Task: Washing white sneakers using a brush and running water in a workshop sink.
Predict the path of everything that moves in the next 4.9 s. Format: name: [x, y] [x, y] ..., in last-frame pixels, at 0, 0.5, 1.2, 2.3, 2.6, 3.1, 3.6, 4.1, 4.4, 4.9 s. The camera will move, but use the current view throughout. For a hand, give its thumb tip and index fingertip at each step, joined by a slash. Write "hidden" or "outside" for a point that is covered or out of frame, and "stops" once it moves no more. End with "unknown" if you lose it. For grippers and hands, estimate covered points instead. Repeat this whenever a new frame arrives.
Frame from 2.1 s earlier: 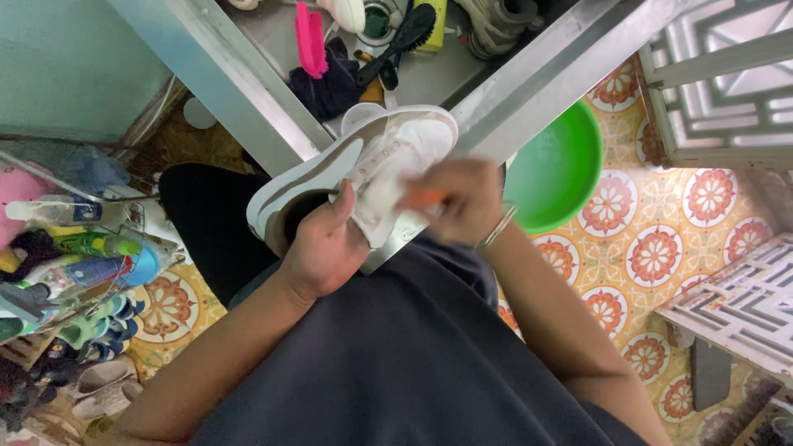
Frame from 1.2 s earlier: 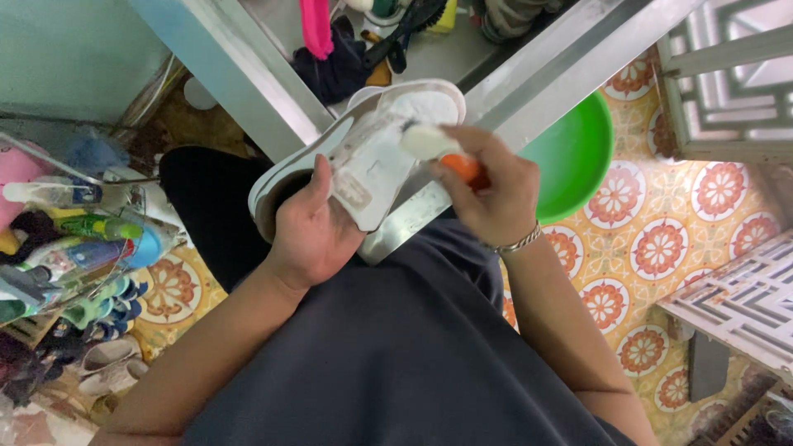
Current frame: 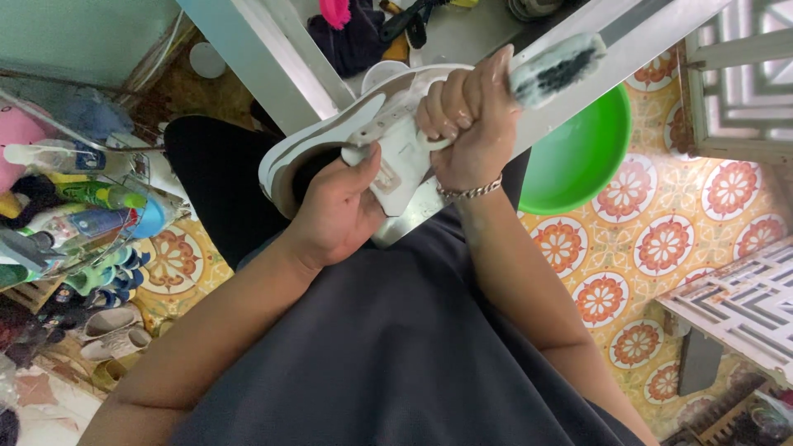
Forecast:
white sneaker with brown trim: [372, 139] [376, 137] [376, 135] [377, 134] [379, 134] [381, 135] [379, 129] [384, 122] [387, 117] [390, 129]
orange-handled scrub brush: [514, 89] [512, 115] [518, 107] [502, 121] [490, 131] [503, 119] [512, 119] [418, 170] [404, 174] [501, 120]
left hand: [374, 145]/[413, 131] [372, 144]/[412, 122] [372, 142]/[409, 125] [362, 137]/[408, 122] [362, 133]/[410, 119] [362, 133]/[411, 124] [359, 132]/[411, 116] [341, 111]/[400, 98] [344, 114]/[398, 104] [348, 121]/[398, 109]
right hand: [503, 53]/[476, 112] [505, 65]/[472, 124] [496, 67]/[470, 131] [473, 98]/[456, 140] [466, 103]/[449, 145] [463, 108]/[463, 128] [497, 98]/[494, 91] [434, 166]/[427, 143] [414, 167]/[420, 154] [472, 136]/[479, 125]

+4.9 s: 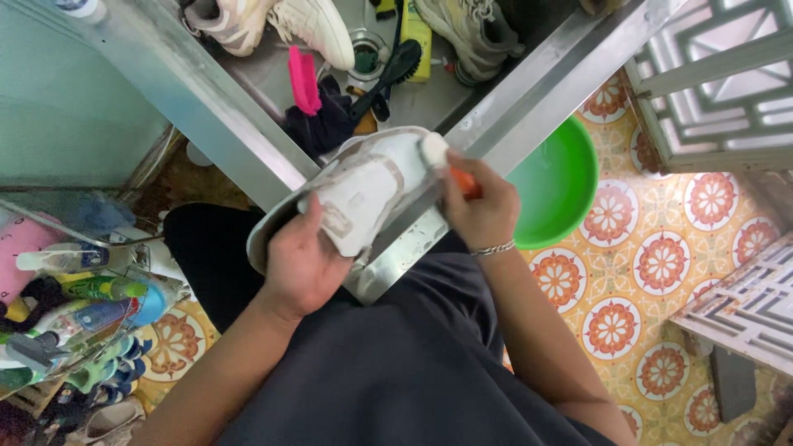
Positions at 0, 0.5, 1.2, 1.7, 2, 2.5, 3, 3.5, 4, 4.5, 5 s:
white sneaker with brown trim: [351, 195] [345, 199] [282, 131] [439, 56] [440, 30] [427, 36] [375, 68] [367, 91] [371, 64] [388, 44] [398, 37]
orange-handled scrub brush: [452, 170] [471, 145] hidden hidden hidden hidden hidden hidden hidden hidden hidden
left hand: [312, 195]/[357, 176] [392, 236]/[374, 220] [280, 173]/[261, 129] [324, 12]/[324, 43] outside outside outside outside outside stops
right hand: [430, 187]/[435, 176] [471, 157]/[478, 142] [375, 142]/[379, 157] [430, 28]/[448, 26] [424, 5]/outside [418, 2]/outside [389, 25]/[378, 38] [378, 57]/[361, 70] [379, 38]/[370, 37] [395, 22]/[392, 28] [410, 11]/[402, 16]

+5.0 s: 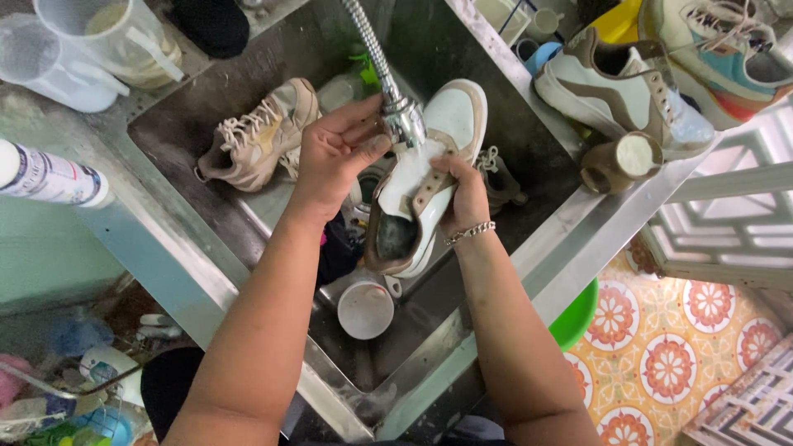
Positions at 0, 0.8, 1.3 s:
white sneaker with brown trim: [425, 180] [444, 161] [407, 180]
right hand: [439, 159]/[429, 158] [462, 144]/[457, 145] [428, 157]/[415, 154]

